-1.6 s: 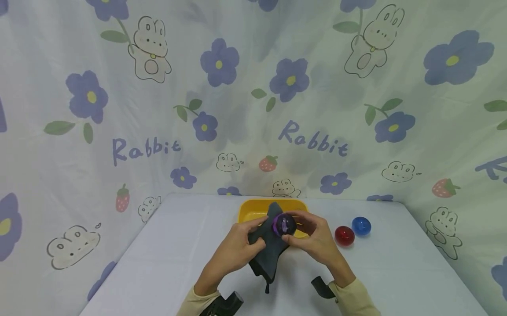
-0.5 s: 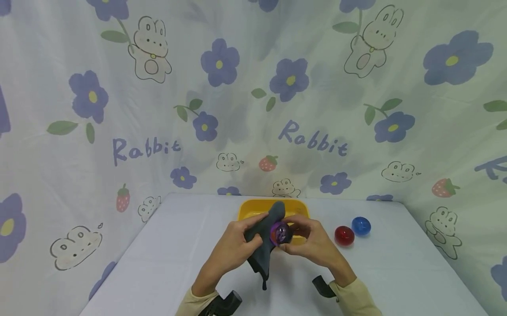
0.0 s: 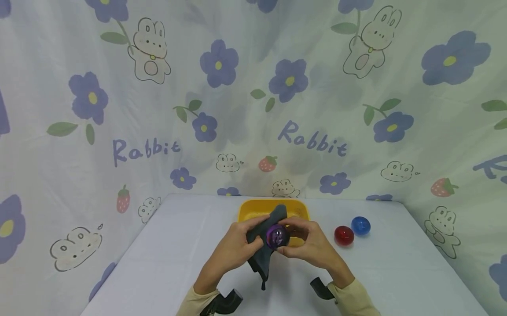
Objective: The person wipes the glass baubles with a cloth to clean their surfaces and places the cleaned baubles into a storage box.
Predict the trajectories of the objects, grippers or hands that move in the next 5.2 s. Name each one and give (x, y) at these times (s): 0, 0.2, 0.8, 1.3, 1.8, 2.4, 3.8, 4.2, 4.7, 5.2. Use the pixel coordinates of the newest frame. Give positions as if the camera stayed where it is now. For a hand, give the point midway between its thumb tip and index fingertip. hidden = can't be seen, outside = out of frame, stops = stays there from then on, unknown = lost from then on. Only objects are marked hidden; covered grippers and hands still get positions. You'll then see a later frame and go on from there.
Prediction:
purple glass bauble: (277, 237) (278, 236) (282, 229) (285, 226) (285, 229) (279, 237) (283, 228) (283, 231) (281, 235) (279, 238)
right hand: (270, 239) (271, 237) (275, 229) (278, 227) (276, 232) (271, 238) (277, 228) (274, 232) (272, 238) (270, 238)

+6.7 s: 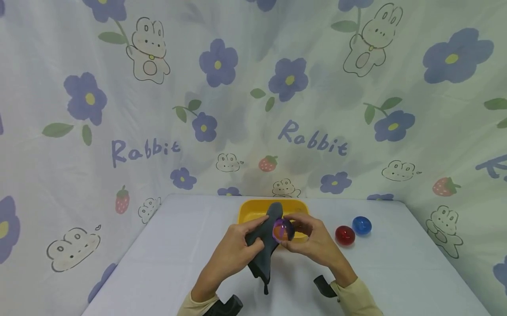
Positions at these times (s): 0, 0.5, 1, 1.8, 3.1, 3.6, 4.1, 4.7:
dark gray cleaning cloth: (265, 244) (262, 240) (261, 247) (265, 252) (252, 253) (241, 268) (228, 276) (224, 280)
purple glass bauble: (284, 231) (278, 239) (277, 241) (282, 237) (291, 230) (291, 225) (284, 219) (273, 213)
left hand: (257, 229) (259, 229) (258, 231) (257, 231) (228, 235) (218, 252) (202, 262) (195, 269)
right hand: (274, 233) (269, 242) (270, 242) (275, 240) (284, 231) (283, 228) (277, 221) (265, 213)

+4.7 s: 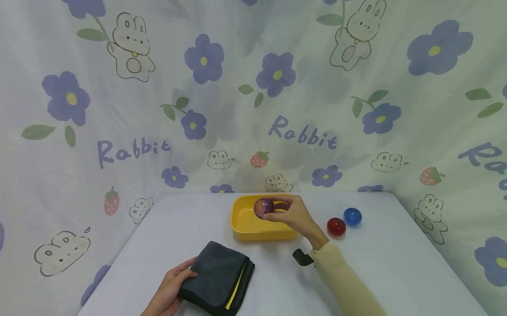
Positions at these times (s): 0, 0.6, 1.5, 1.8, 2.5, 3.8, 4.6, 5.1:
purple glass bauble: (264, 209) (257, 208) (249, 216) (249, 221) (250, 224) (244, 226) stops
right hand: (256, 209) (247, 210) (240, 217) (240, 221) (241, 224) (309, 199) (336, 219) (334, 224)

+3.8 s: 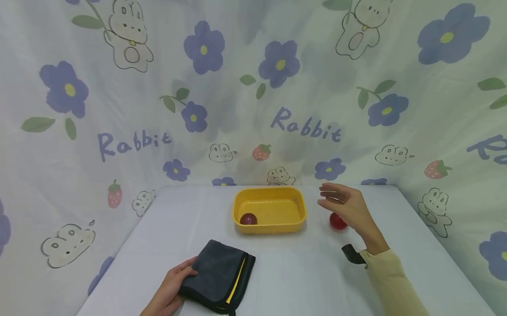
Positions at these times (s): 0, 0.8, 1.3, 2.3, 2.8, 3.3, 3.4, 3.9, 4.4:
dark gray cleaning cloth: (219, 276) (219, 276) (219, 276) (219, 275) (219, 276) (219, 276) (220, 275) (224, 268) (230, 257)
red glass bauble: (338, 221) (338, 221) (338, 221) (338, 220) (337, 220) (338, 223) (337, 224) (328, 222) (315, 218)
left hand: (189, 266) (189, 267) (189, 267) (189, 268) (189, 267) (189, 265) (190, 264) (197, 256) (205, 245)
right hand: (312, 194) (339, 214) (337, 218) (333, 221) (333, 222) (333, 225) (332, 226) (324, 223) (310, 219)

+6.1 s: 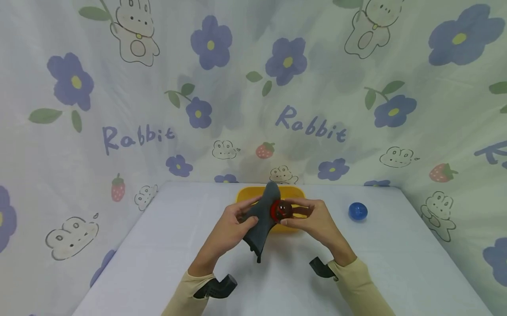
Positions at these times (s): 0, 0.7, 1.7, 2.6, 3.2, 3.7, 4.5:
red glass bauble: (281, 211) (277, 215) (279, 211) (280, 215) (275, 222) (276, 218) (279, 212)
right hand: (275, 213) (270, 218) (274, 213) (271, 218) (267, 224) (269, 221) (272, 214)

